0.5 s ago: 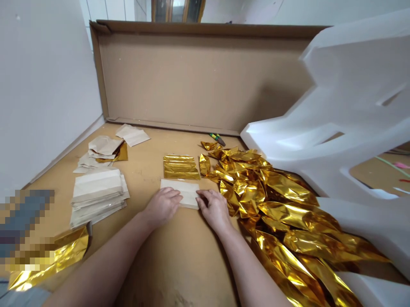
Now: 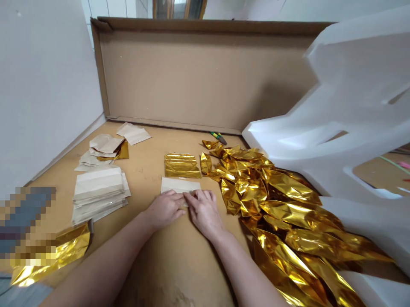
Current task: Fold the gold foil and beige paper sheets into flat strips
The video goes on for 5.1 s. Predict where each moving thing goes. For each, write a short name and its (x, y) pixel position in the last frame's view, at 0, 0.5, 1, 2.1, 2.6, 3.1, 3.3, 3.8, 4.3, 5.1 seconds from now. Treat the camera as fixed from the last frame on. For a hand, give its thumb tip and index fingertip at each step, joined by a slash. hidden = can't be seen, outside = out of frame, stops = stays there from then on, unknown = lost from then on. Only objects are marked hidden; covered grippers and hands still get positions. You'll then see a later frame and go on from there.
left hand: (184, 210)/(186, 205) (180, 206)/(180, 206) (172, 198)/(169, 205) (169, 195)/(165, 200) (190, 220)/(190, 202) (191, 221)/(194, 201) (190, 217)/(193, 202) (178, 205)/(175, 207) (168, 196)/(162, 204) (181, 209)/(186, 202)
right hand: (190, 200)/(181, 193) (189, 199)/(182, 196) (200, 199)/(194, 200) (202, 199)/(196, 198) (202, 199)/(196, 197) (190, 204)/(181, 193) (191, 204)/(183, 194) (201, 203)/(188, 199) (208, 203)/(195, 198) (188, 206)/(178, 192)

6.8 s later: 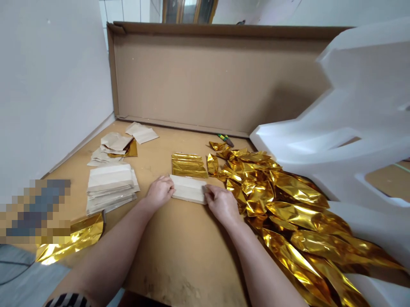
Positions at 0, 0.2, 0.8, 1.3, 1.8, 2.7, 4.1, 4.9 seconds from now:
left hand: (171, 189)/(172, 193) (171, 189)/(174, 187) (171, 189)/(174, 174) (170, 189)/(175, 182) (170, 190)/(174, 190) (189, 208)/(191, 197) (188, 207)/(191, 204) (170, 196)/(168, 199)
right hand: (208, 192)/(201, 186) (211, 192)/(202, 176) (208, 190)/(202, 175) (210, 194)/(199, 186) (202, 200)/(193, 193) (196, 200)/(192, 193) (195, 205)/(191, 201) (195, 207)/(189, 195)

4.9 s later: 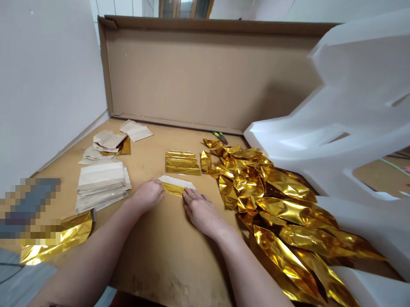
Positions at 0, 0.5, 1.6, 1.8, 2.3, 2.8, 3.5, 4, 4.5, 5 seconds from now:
left hand: (163, 193)/(161, 196) (177, 203)/(180, 192) (178, 210)/(171, 187) (178, 211)/(169, 187) (183, 213)/(179, 191) (181, 213)/(173, 189) (184, 213)/(179, 191) (178, 210)/(177, 192) (186, 209)/(183, 190) (186, 210)/(188, 189)
right hand: (187, 203)/(182, 192) (193, 199)/(187, 197) (181, 204)/(188, 188) (181, 203)/(188, 188) (177, 199)/(183, 184) (179, 201)/(185, 187) (181, 199)/(186, 187) (183, 198)/(183, 193) (188, 197)/(187, 196) (175, 196)/(177, 184)

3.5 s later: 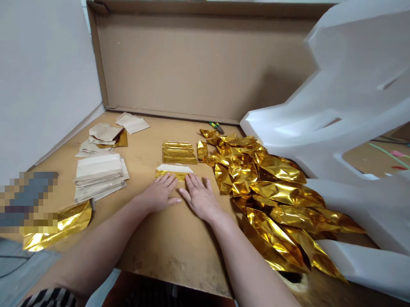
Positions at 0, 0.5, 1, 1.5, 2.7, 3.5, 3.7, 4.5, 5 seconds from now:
left hand: (182, 200)/(177, 180) (176, 197)/(175, 181) (184, 196)/(181, 179) (183, 197)/(186, 177) (168, 189)/(167, 177) (166, 188)/(167, 183) (166, 187)/(167, 182) (180, 198)/(182, 178) (163, 182)/(167, 180)
right hand: (178, 186)/(183, 175) (181, 186)/(181, 181) (185, 184)/(185, 185) (173, 184)/(175, 173) (191, 186)/(188, 178) (173, 190)/(175, 177) (181, 186)/(185, 175) (174, 188)/(177, 175) (176, 186)/(179, 176)

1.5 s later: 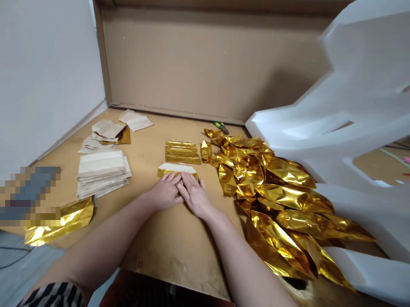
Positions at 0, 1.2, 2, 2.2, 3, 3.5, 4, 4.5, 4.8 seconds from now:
left hand: (186, 198)/(189, 177) (170, 189)/(170, 177) (169, 187)/(170, 182) (169, 187)/(170, 181) (183, 198)/(186, 178) (165, 181)/(170, 179) (168, 178)/(171, 182) (172, 184)/(175, 186) (171, 183)/(173, 186)
right hand: (176, 184)/(178, 173) (194, 186)/(192, 178) (176, 189)/(179, 176) (184, 186)/(188, 175) (177, 188)/(180, 175) (179, 186)/(182, 175) (176, 186)/(176, 175) (172, 190)/(173, 177) (188, 185)/(188, 178)

